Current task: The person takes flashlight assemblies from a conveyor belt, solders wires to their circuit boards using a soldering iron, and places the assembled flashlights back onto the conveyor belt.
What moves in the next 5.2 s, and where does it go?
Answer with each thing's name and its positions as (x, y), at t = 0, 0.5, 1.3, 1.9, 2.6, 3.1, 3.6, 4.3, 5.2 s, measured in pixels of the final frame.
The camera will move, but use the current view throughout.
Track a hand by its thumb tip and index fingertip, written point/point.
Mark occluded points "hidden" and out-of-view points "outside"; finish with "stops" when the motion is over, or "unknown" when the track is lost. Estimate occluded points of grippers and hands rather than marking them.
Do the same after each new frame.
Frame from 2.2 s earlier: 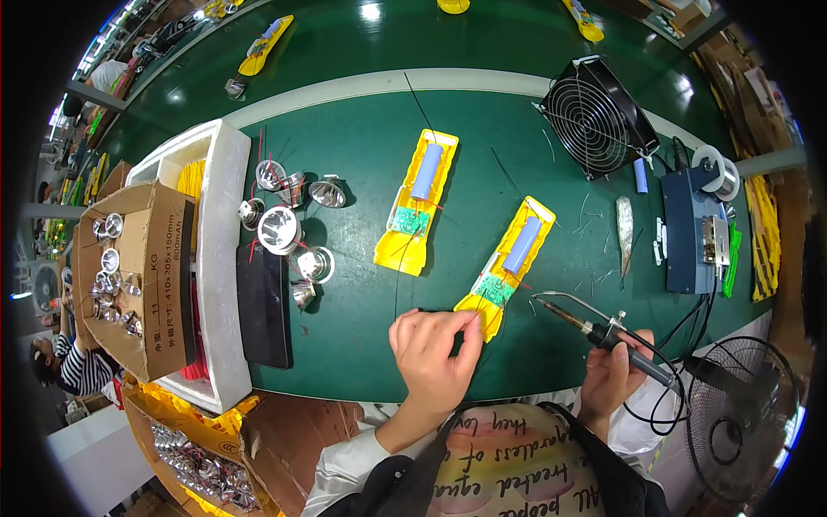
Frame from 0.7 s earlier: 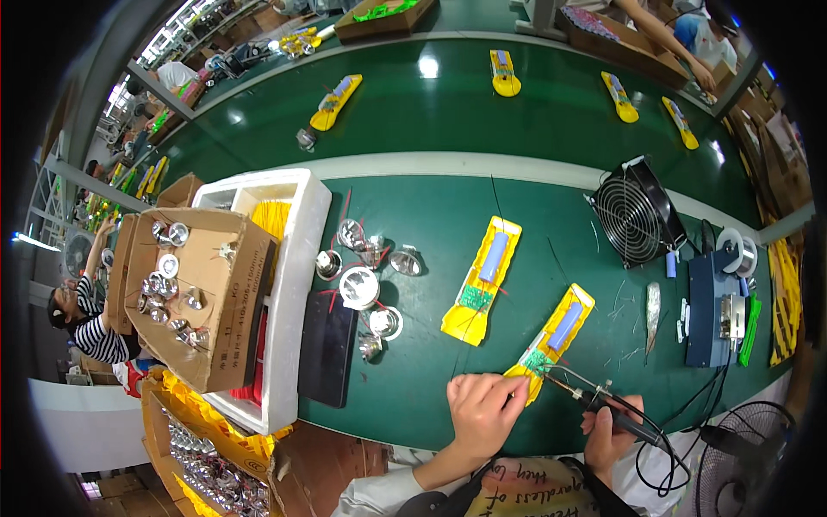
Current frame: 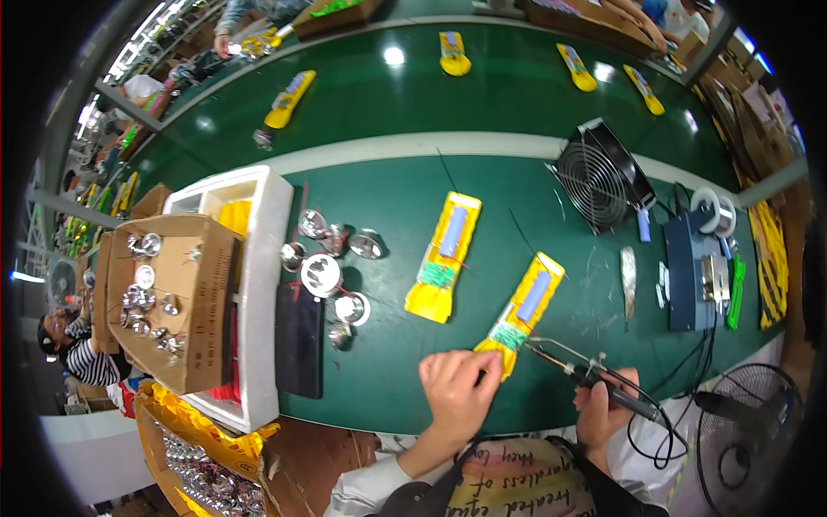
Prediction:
soldering iron: (594, 381) (597, 374) (620, 349) (636, 346) (637, 344) (637, 341) (657, 341) (660, 333) (652, 337)
yellow flashlight assembly: (523, 313) (522, 310) (528, 326) (383, 153) (392, 43) (359, 67) stops
yellow flashlight assembly: (454, 53) (454, 53) (454, 53) (454, 53) (454, 53) (433, 55) (523, 217) (509, 324) (509, 324)
silver reflector with wires: hidden hidden hidden (354, 367) (357, 85) (334, 100) stops
silver reflector with wires: (340, 333) (340, 333) (340, 333) (340, 333) (340, 333) (340, 333) (340, 333) hidden (348, 319)
left hand: (492, 356)/(490, 357) (492, 356)/(491, 355) (523, 342)/(495, 317) (395, 216)/(358, 200) (398, 67)/(377, 67) (448, 76)/(432, 81) (511, 290)/(493, 278) (330, 309)/(328, 303) (341, 295)/(342, 291)
right hand: (598, 381)/(606, 374) (605, 377)/(611, 371) (628, 350)/(629, 346) (644, 344)/(640, 342) (642, 345)/(639, 344) (647, 344)/(643, 344) (663, 345)/(657, 345) (667, 337)/(661, 333) (660, 339)/(657, 335)

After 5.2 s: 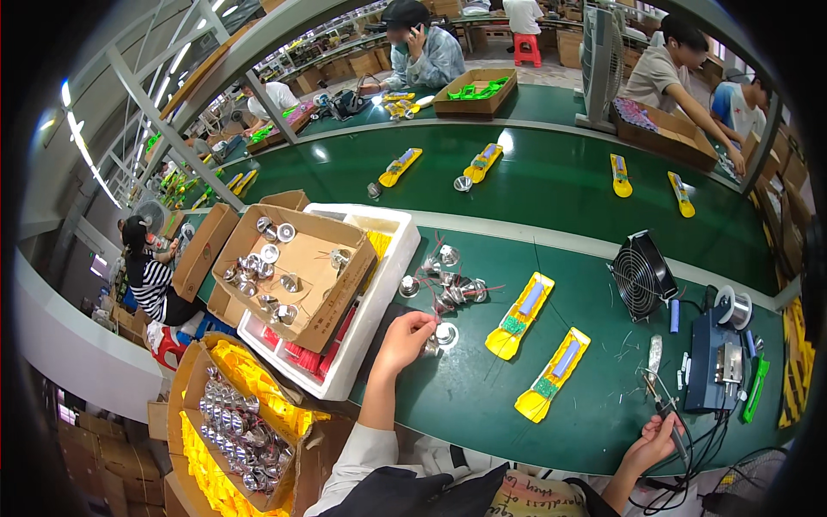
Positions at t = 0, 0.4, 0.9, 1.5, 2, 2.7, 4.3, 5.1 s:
soldering iron: (667, 414) (661, 412) (657, 417) (643, 392) (646, 435) (646, 434) (594, 426) (594, 428)
silver reflector with wires: (430, 346) (445, 359) (482, 418) (488, 430) (491, 428) hidden (511, 427) (511, 426)
left hand: (433, 325)/(433, 324) (446, 348)/(449, 349) (507, 418)/(507, 414) (509, 427)/(507, 428) (511, 417)/(509, 416) (513, 415)/(512, 415) (528, 407)/(526, 406) (526, 407)/(527, 405)
right hand: (674, 416)/(672, 413) (668, 413)/(668, 412) (663, 416)/(664, 417) (649, 392)/(651, 392) (654, 432)/(656, 436) (652, 432)/(655, 436) (598, 427)/(605, 427) (597, 430)/(606, 429)

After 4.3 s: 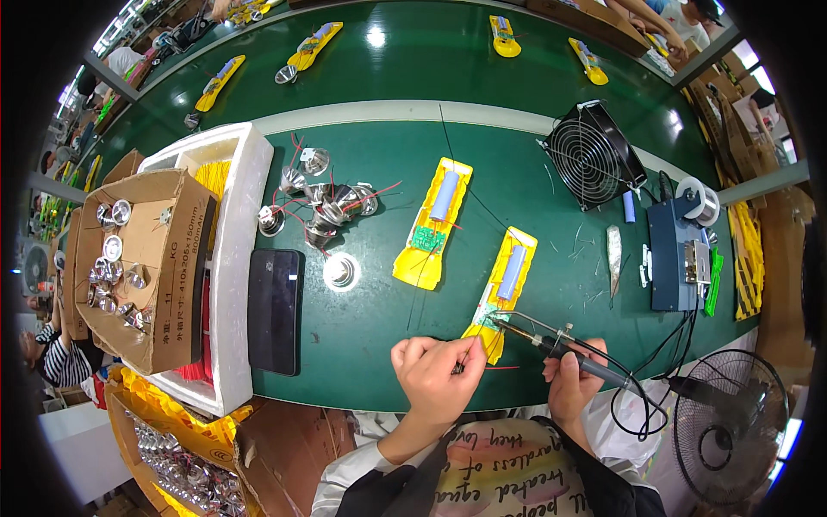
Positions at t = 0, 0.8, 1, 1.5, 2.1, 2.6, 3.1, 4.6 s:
soldering iron: (562, 350) (562, 352) (562, 351) (559, 351) (607, 353) (618, 346) (614, 345) (570, 356)
silver reflector with wires: (457, 368) (457, 367) (456, 367) (455, 367) (453, 365) (427, 368) hidden hidden
left hand: (474, 343)/(472, 345) (470, 343)/(472, 343) (473, 342)/(472, 343) (474, 341)/(472, 344) (470, 341)/(469, 339) (472, 362)/(477, 350) (474, 365)/(476, 359) (476, 349)/(474, 349)
right hand: (568, 352)/(575, 348) (568, 355)/(576, 350) (569, 357)/(577, 352) (563, 356)/(574, 352) (615, 355)/(618, 349) (628, 347)/(631, 347) (621, 344)/(624, 346) (580, 356)/(585, 352)

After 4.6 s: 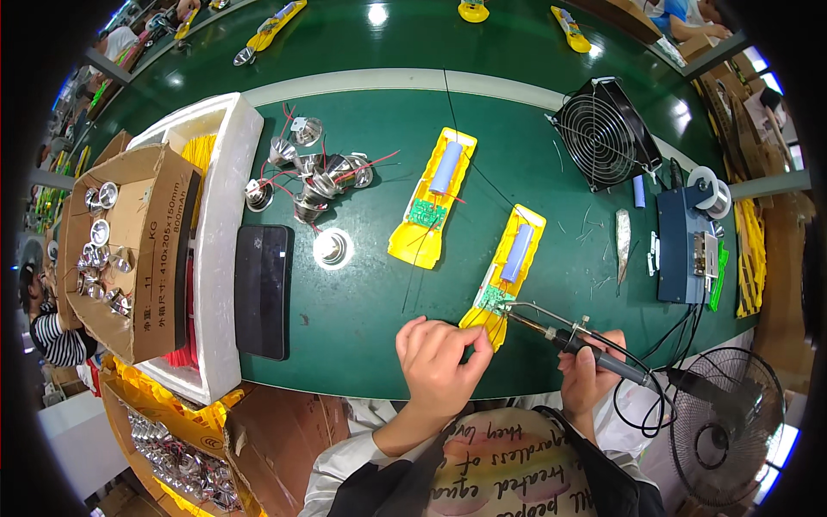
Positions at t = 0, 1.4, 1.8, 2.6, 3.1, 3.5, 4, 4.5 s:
soldering iron: (575, 345) (587, 352) (601, 349) (627, 322) (643, 318) (625, 286) (652, 317) (648, 332)
yellow flashlight assembly: (504, 277) (504, 277) (504, 277) (369, 16) (357, 0) stops
yellow flashlight assembly: (473, 8) (473, 8) (473, 8) (473, 8) (473, 8) outside outside (506, 288)
left hand: (476, 334)/(474, 335) (477, 333)/(476, 333) (474, 334)/(473, 328) (378, 48)/(346, 43) outside (447, 18)/(431, 10) (477, 47)/(454, 49) (497, 338)/(482, 334)
right hand: (585, 346)/(590, 342) (592, 356)/(602, 347) (611, 351)/(616, 346) (635, 325)/(636, 320) (649, 319)/(647, 319) (657, 316)/(648, 320) (660, 322)/(653, 324) (656, 336)/(654, 332)

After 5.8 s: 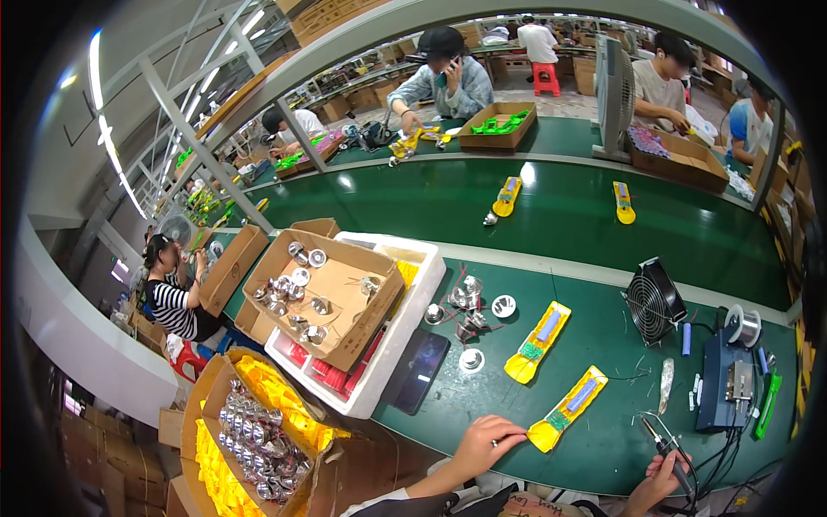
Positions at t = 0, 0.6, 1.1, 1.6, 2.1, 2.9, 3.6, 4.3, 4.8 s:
soldering iron: (667, 450) (663, 448) (658, 452) (652, 460) (650, 459) (624, 473) (601, 460) (603, 459) (615, 463)
silver reflector with wires: (494, 443) hidden hidden (500, 447) (501, 446) (517, 453) stops
left hand: (520, 436)/(520, 430) (526, 422)/(526, 417) (522, 423)/(526, 416) (526, 433)/(523, 431) (525, 432)/(523, 429) (533, 438)/(532, 435) stops
right hand: (673, 452)/(674, 449) (667, 447)/(661, 452) (664, 450)/(668, 452) (658, 458)/(662, 462) (657, 457)/(660, 463) (633, 474)/(639, 475) (604, 460)/(612, 460) (603, 459)/(613, 459) (622, 462)/(628, 462)

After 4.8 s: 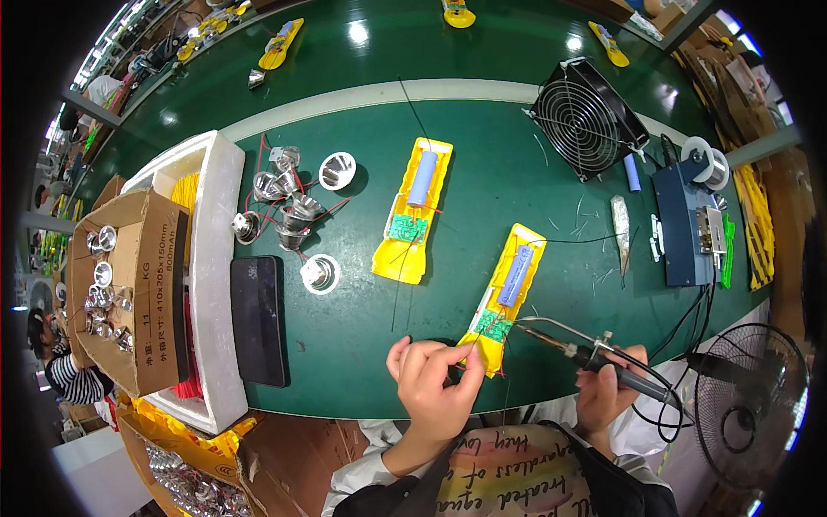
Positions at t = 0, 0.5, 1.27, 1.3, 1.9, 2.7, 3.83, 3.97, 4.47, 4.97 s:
soldering iron: (597, 362) (646, 352) (597, 336) (596, 336) (597, 337) (632, 341) (671, 336) (655, 347) (596, 351) (588, 350)
silver reflector with wires: (454, 375) (447, 370) (442, 384) (442, 384) (432, 383) (452, 385) (455, 385) hidden hidden hidden
left hand: (470, 352)/(466, 353) (464, 349)/(461, 343) (468, 385)/(471, 379) (468, 385)/(471, 380) (464, 382)/(463, 380) (473, 360)/(470, 357) stops
right hand: (609, 363)/(613, 356) (659, 353)/(658, 352) (604, 339)/(610, 332) (603, 339)/(609, 332) (604, 337)/(609, 331) (642, 340)/(643, 339) (681, 339)/(680, 334) (666, 349)/(666, 343) (609, 351)/(614, 344) (599, 348)/(606, 343)

